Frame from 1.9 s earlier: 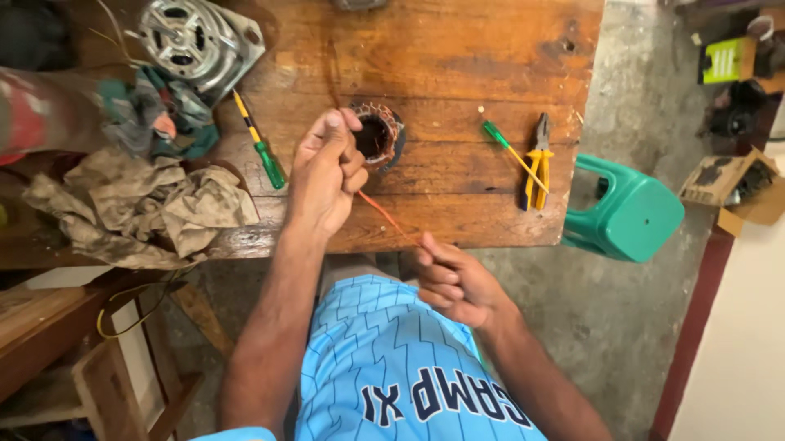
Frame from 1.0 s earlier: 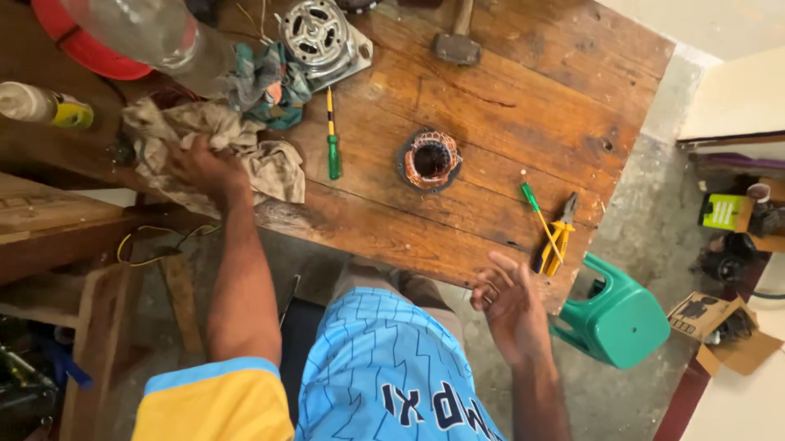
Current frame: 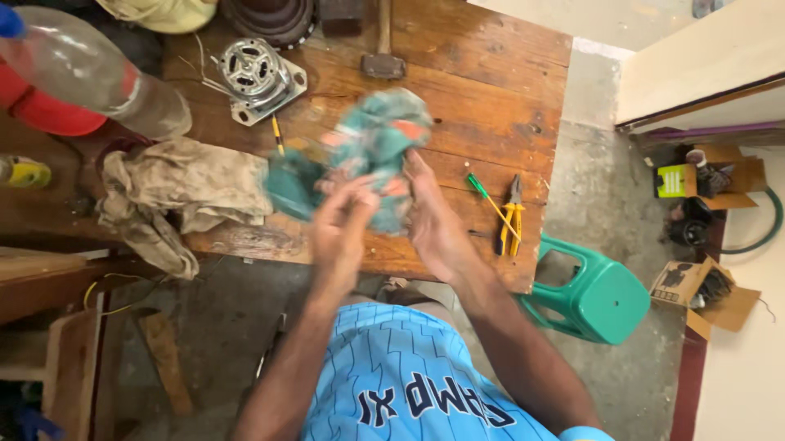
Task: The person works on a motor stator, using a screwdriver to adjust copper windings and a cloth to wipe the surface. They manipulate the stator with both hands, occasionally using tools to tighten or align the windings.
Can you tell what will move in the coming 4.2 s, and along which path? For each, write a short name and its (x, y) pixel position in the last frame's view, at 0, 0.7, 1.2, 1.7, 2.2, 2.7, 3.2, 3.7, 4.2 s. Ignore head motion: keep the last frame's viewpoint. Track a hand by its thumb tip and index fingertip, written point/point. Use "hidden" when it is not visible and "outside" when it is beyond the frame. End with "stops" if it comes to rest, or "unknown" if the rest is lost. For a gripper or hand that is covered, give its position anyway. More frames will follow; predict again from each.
teal patterned cloth: (356, 159) (410, 157) (447, 167) (376, 136) (355, 120) (384, 156) (363, 211) (407, 228) (495, 87)
left hand: (362, 187)/(370, 175) (428, 205)/(450, 187) (429, 238)/(430, 219) (315, 254)/(318, 248) (291, 260)/(293, 254) (295, 262)/(297, 255) (321, 253)/(315, 240) (369, 249)/(375, 235) (290, 268)/(286, 264)
right hand: (428, 178)/(407, 153) (444, 192)/(427, 182) (492, 162)/(513, 133) (308, 170)/(302, 126) (312, 92)/(315, 83) (350, 168)/(361, 126) (326, 243)/(325, 203) (429, 228)/(432, 206) (507, 148)/(523, 130)

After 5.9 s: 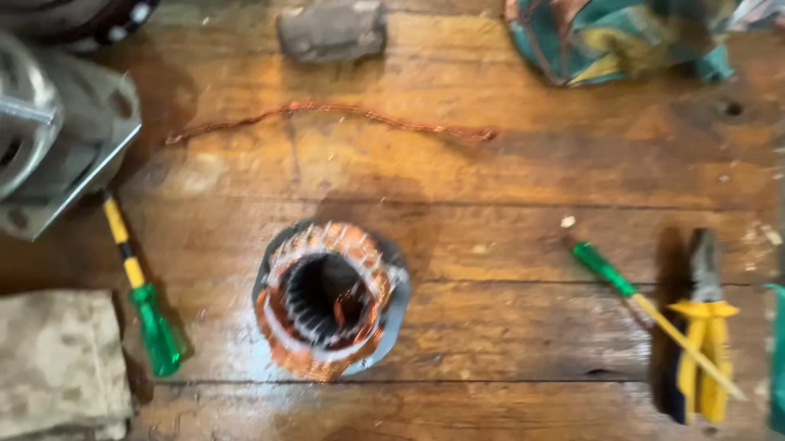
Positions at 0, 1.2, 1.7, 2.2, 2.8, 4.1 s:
teal patterned cloth: (626, 37) hidden (478, 96) (560, 160) (559, 257) (616, 254)
motor stator with copper windings: (330, 300) (330, 300) (330, 300) (330, 300) (330, 300) (362, 224)
left hand: (247, 415)/(237, 412) outside outside/(108, 422) outside/(108, 428) outside (409, 261)/(361, 232)

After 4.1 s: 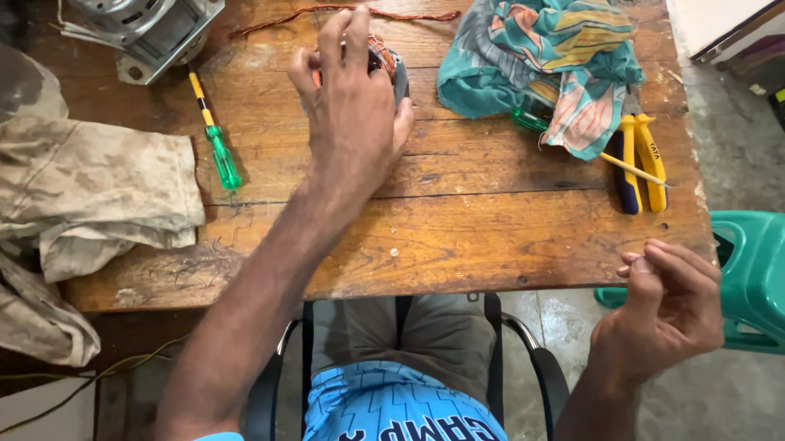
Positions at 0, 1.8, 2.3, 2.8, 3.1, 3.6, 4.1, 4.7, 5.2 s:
teal patterned cloth: (546, 64) (546, 64) (546, 64) (542, 84) (540, 95) (526, 102) (563, 116) (548, 86) (540, 86)
motor stator with copper windings: (374, 76) (428, 169) (409, 174) (403, 179) stops
green screwdriver with plain yellow shaft: (589, 149) (589, 149) (589, 149) (589, 149) (589, 149) (643, 131) (618, 149) outside (241, 70)
left hand: (409, 108)/(373, 88) (443, 208)/(432, 125) (430, 208)/(389, 141) (537, 301)/(538, 267) (563, 297)/(566, 265) (608, 118)/(613, 103) (585, 134)/(588, 116) (202, 8)/outside (256, 92)/(236, 77)
right hand: (646, 261)/(657, 255) (561, 282)/(570, 267) (598, 134)/(613, 98) unknown

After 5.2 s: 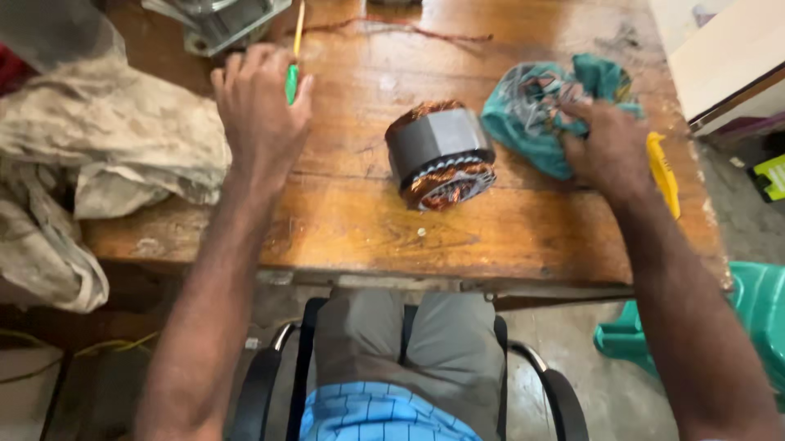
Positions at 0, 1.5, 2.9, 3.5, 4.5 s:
teal patterned cloth: (558, 108) hidden (592, 146) stops
left hand: (309, 75)/(296, 57) (402, 225)/(397, 207) (409, 257)/(404, 237) (403, 266)/(398, 246) (418, 257)/(415, 234)
right hand: (557, 127)/(558, 96) (562, 153)/(566, 143) (457, 214)/(452, 193) (439, 196)/(446, 182) (595, 195)/(599, 187)

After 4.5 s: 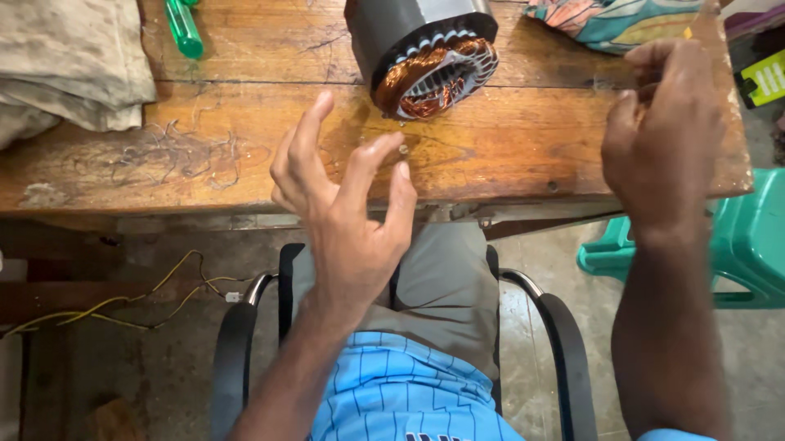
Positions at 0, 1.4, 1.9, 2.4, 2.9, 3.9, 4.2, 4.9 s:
motor stator with copper windings: (423, 51) (422, 39) (421, 43) (415, 33) (413, 37) (427, 26) (420, 27) (423, 34)
left hand: (404, 178)/(399, 148) (441, 133)/(424, 133) (513, 209)/(516, 180) (448, 111)/(437, 104) (443, 108)/(434, 102) (408, 103)/(404, 69) (427, 122)/(427, 81) (431, 97)/outside
right hand: (625, 80)/(632, 68) (500, 133)/(506, 106) (710, 111)/(731, 83) (527, 133)/(537, 110) (467, 121)/(472, 95) (448, 118)/(464, 111) (450, 112)/(467, 100) (463, 85)/(463, 96)

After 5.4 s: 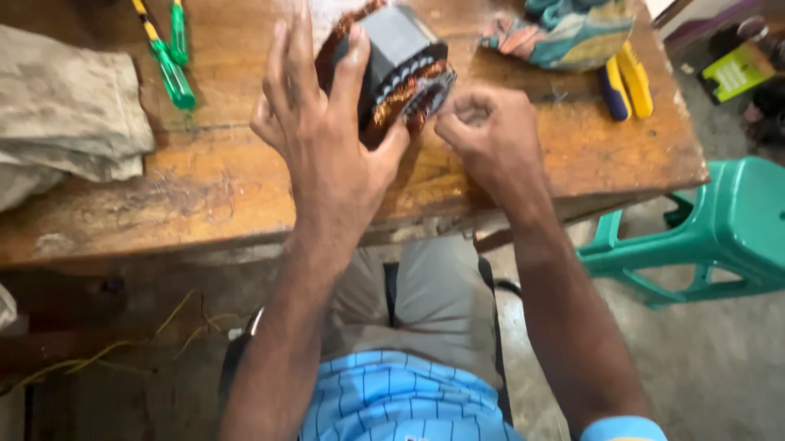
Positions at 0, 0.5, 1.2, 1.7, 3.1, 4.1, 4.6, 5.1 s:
motor stator with copper windings: (390, 69) (389, 71) (389, 68) (389, 68) (408, 84) (404, 78) stops
green screwdriver with plain yellow shaft: (178, 18) (178, 18) outside (185, 34) (568, 129) (563, 140) (572, 95) (549, 51)
left hand: (405, 122)/(362, 36) (396, 134)/(364, 79) (210, 15)/(190, 8) (156, 47)/(131, 34) (426, 134)/(411, 42) (424, 137)/(409, 40) (427, 134)/(410, 40) (421, 142)/(412, 35)
right hand: (439, 115)/(442, 120) (543, 95)/(555, 75) (563, 25)/outside (562, 124)/(595, 77) (505, 117)/(534, 110) (487, 121)/(516, 119) (499, 91)/(524, 86) (518, 48)/(513, 62)

